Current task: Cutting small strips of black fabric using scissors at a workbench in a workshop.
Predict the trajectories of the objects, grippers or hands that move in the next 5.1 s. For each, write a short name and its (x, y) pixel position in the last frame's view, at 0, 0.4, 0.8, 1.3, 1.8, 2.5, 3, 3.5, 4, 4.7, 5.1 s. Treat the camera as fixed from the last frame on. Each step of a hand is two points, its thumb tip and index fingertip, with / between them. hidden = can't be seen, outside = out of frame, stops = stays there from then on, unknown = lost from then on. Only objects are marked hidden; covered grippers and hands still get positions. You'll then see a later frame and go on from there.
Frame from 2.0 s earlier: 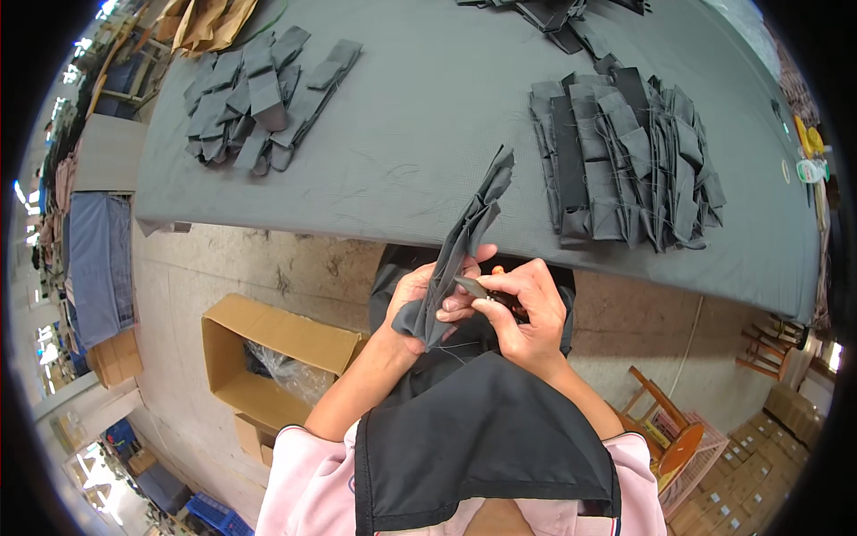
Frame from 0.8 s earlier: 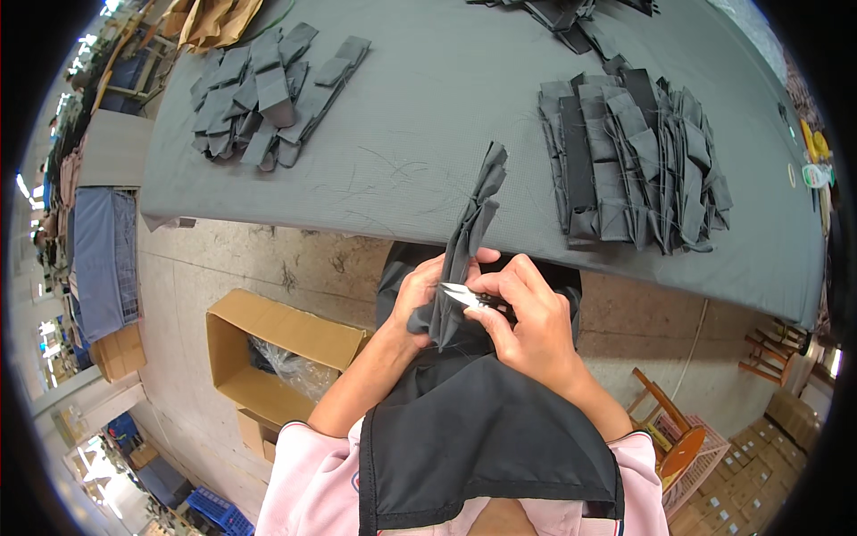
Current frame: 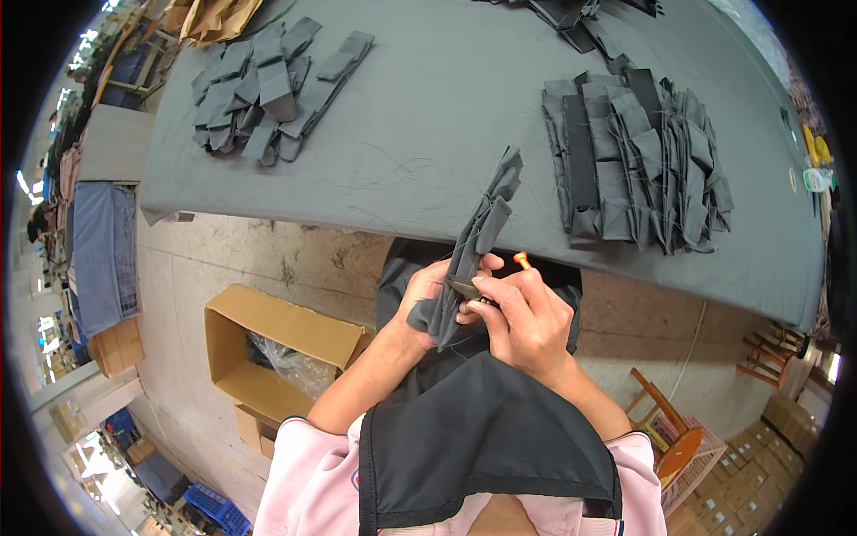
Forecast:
dark gray sewn fabric strip: (467, 251) (459, 234) (474, 232) (464, 221) (460, 214) (468, 228) (469, 266) (470, 268) (474, 271) (477, 278) (482, 280)
black thread snips with orange cord: (482, 296) (485, 300) (511, 289) (457, 376) (509, 287) (510, 285) (502, 288) (527, 261) (536, 275) (539, 241) (563, 246)
left hand: (460, 257)/(492, 260) (440, 237)/(461, 250) (444, 233)/(450, 253) (442, 224)/(449, 226) (432, 219)/(445, 234) (439, 226)/(446, 244) (459, 235)/(497, 232) (456, 239)/(487, 252) (474, 254)/(490, 249) (489, 266)/(490, 238) (494, 246)/(505, 230)
right hand: (476, 306)/(485, 284) (451, 307)/(468, 304) (476, 302)/(495, 308) (455, 374)/(443, 358) (504, 296)/(511, 272) (507, 294)/(512, 276) (470, 291)/(475, 272) (525, 266)/(532, 243) (524, 275)/(532, 254) (508, 239)/(520, 218) (541, 245)/(553, 209)

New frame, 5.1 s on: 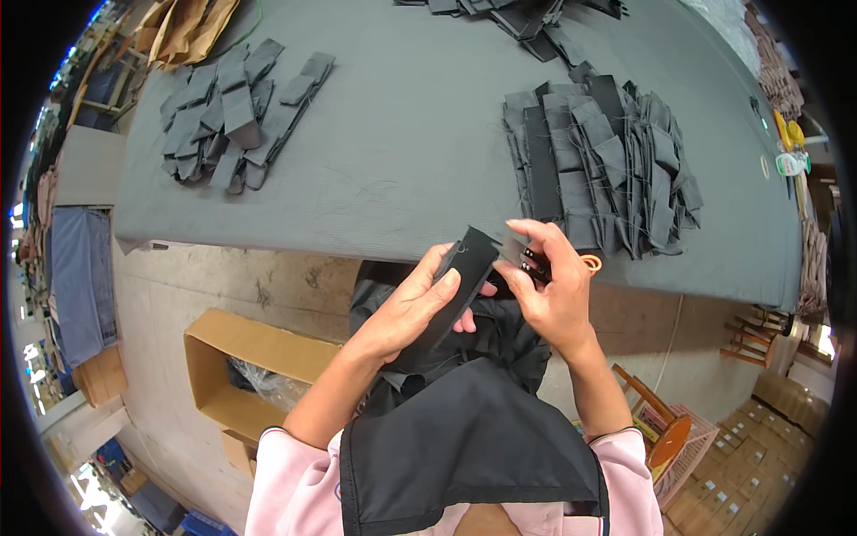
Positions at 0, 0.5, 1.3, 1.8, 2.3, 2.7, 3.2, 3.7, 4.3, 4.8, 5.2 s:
dark gray sewn fabric strip: (450, 300) (457, 298) (426, 266) (444, 315) (455, 296) (440, 294) (441, 298) stops
black thread snips with orange cord: (528, 261) (537, 231) (511, 272) (509, 268) (520, 223) (498, 279) (494, 278) (473, 275) (489, 282) (484, 302) (486, 275)
left hand: (459, 267)/(471, 248) (471, 278)/(476, 261) (457, 281)/(459, 246) (454, 270)/(477, 257) (467, 298)/(459, 234) (450, 273)/(454, 256) (450, 280)/(460, 260) (456, 290)/(466, 268) (461, 294)/(470, 272) (451, 276)/(442, 264) (456, 295)/(456, 273)
right hand: (506, 261)/(516, 226) (517, 241)/(509, 241) (503, 276)/(511, 256) (499, 270)/(502, 246) (496, 235)/(495, 218) (486, 284)/(499, 260) (489, 281)/(495, 262) (477, 280)/(477, 258) (481, 287)/(485, 265) (476, 305)/(467, 287) (470, 275)/(479, 256)

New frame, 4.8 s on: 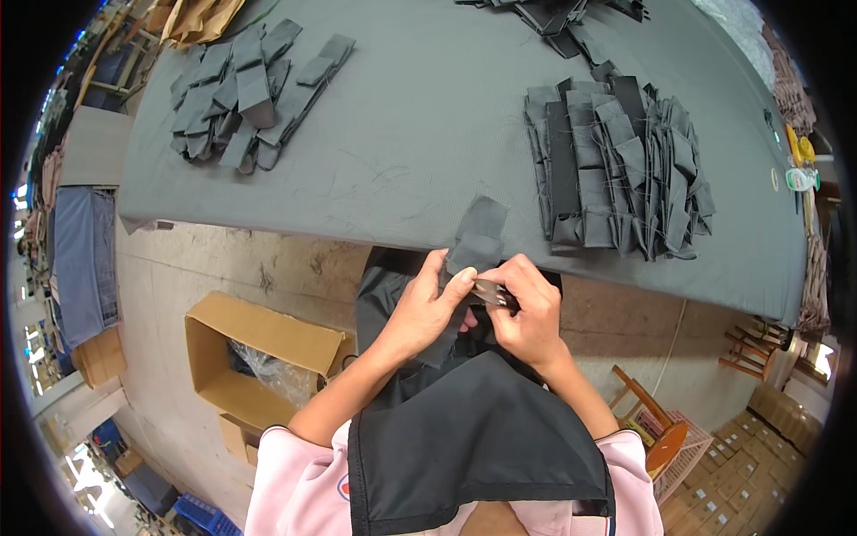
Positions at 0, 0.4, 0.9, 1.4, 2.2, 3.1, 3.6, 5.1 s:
dark gray sewn fabric strip: (459, 288) (456, 293) (450, 303) (456, 306) (455, 303) (456, 264) (455, 265) (473, 276)
black thread snips with orange cord: (498, 295) (504, 268) (478, 294) (490, 297) (484, 298) (524, 259) (521, 264) (497, 267)
left hand: (467, 267)/(455, 254) (470, 287)/(470, 264) (465, 302)/(470, 276) (466, 309)/(477, 288) (464, 306)/(474, 286) (457, 272)/(460, 237) (455, 279)/(461, 253) (468, 297)/(470, 256)
right hand: (490, 298)/(482, 279) (487, 267)/(497, 248) (485, 304)/(482, 279) (487, 305)/(488, 284) (484, 306)/(485, 285) (514, 264)/(525, 246) (514, 271)/(526, 252) (506, 278)/(500, 251)

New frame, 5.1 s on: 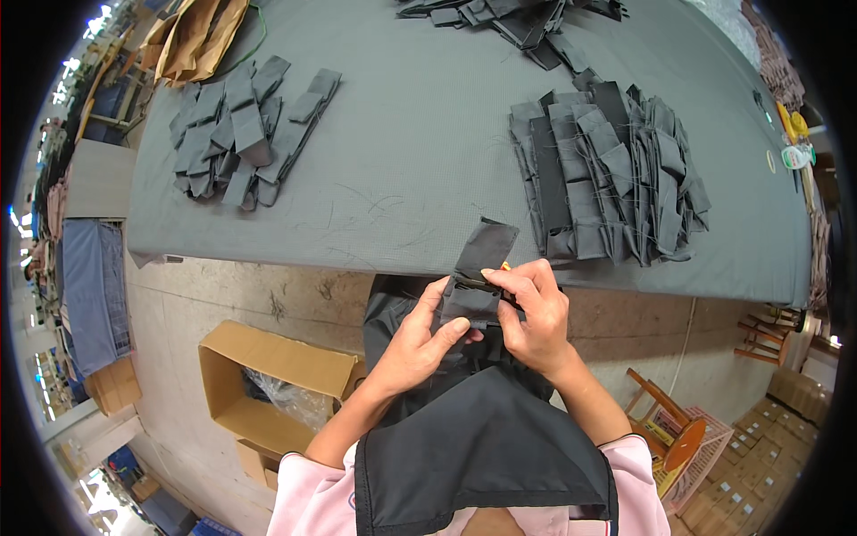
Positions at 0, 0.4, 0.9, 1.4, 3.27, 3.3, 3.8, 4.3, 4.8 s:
dark gray sewn fabric strip: (469, 297) (471, 303) (472, 306) (455, 284) (439, 271) (439, 272) (405, 242) stops
black thread snips with orange cord: (490, 287) (490, 287) (491, 288) (513, 309) (483, 297) (480, 295) (484, 324) (472, 321) (461, 325)
left hand: (465, 318)/(465, 278) (468, 321)/(468, 282) (471, 326)/(467, 276) (457, 290)/(451, 258) (439, 277)/(430, 239) (438, 276)/(429, 239) (383, 214)/(398, 209) stops
right hand: (501, 297)/(491, 272) (507, 295)/(493, 270) (509, 299)/(489, 277) (486, 312)/(499, 283) (480, 300)/(484, 282) (479, 298)/(483, 281) (477, 332)/(486, 312) (469, 326)/(472, 311) (460, 330)/(463, 312)

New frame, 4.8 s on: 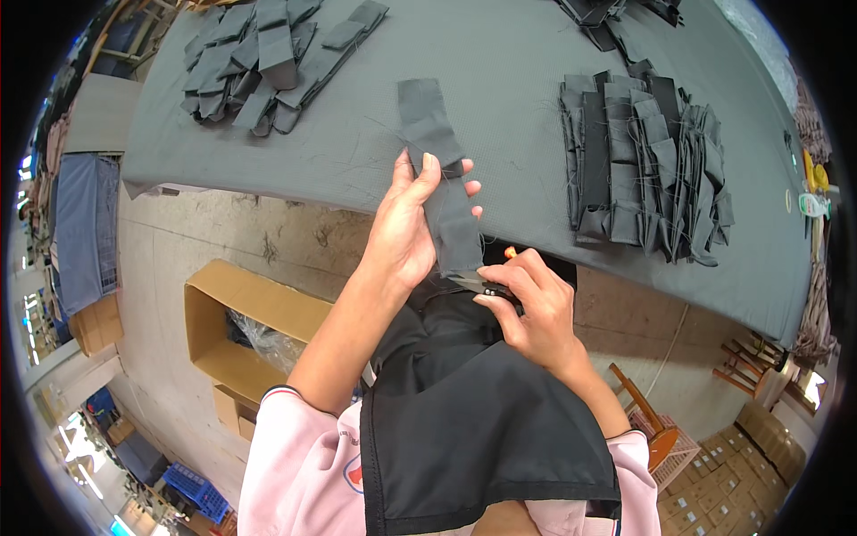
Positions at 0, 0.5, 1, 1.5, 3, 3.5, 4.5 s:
dark gray sewn fabric strip: (443, 185) (453, 186) (457, 193) (459, 187) (463, 202) (463, 200) (473, 217)
black thread snips with orange cord: (487, 288) (479, 284) (484, 297) (471, 314) (514, 286) (493, 282) (518, 265)
left hand: (428, 153)/(438, 152) (444, 156)/(448, 155) (447, 160)/(455, 158) (456, 146)/(464, 142) (462, 169)/(469, 161) (449, 177)/(457, 152) (453, 196)/(476, 177)
right hand: (484, 294)/(492, 274) (480, 298)/(482, 275) (486, 306)/(492, 288) (486, 305)/(472, 289) (504, 291)/(516, 266) (489, 293)/(497, 268) (499, 278)/(513, 246)

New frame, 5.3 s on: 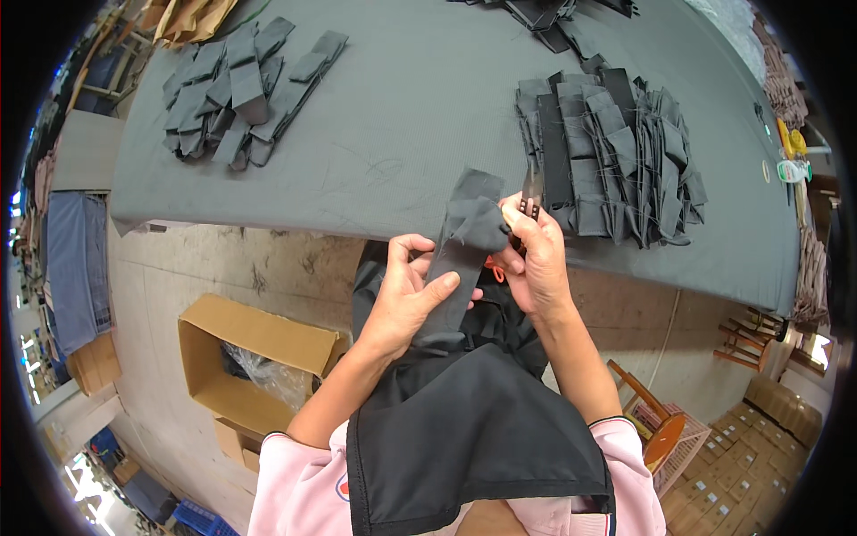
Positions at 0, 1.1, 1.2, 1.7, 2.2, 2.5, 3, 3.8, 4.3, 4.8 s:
dark gray sewn fabric strip: (459, 255) (439, 289) (441, 289) (440, 292) (441, 293) (445, 293) (448, 296) (436, 250) (448, 237) (446, 241)
black thread snips with orange cord: (529, 204) (510, 289) (505, 294) (502, 293) (502, 295) (493, 288) (487, 280) (470, 324) (510, 270) (502, 265)
left hand: (457, 271)/(434, 244) (442, 273)/(429, 250) (444, 274)/(428, 250) (444, 280)/(427, 255) (442, 280)/(426, 255) (451, 285)/(436, 260) (455, 286)/(441, 259) (428, 179)/(421, 187) (466, 279)/(455, 247) (454, 246)/(445, 248)
right hand: (507, 207)/(507, 216) (493, 296)/(508, 273) (494, 299)/(505, 276) (490, 297)/(500, 275) (495, 296)/(504, 281) (487, 295)/(493, 272) (482, 285)/(485, 264) (464, 313)/(450, 285) (474, 258)/(480, 258) (491, 272)/(505, 245)

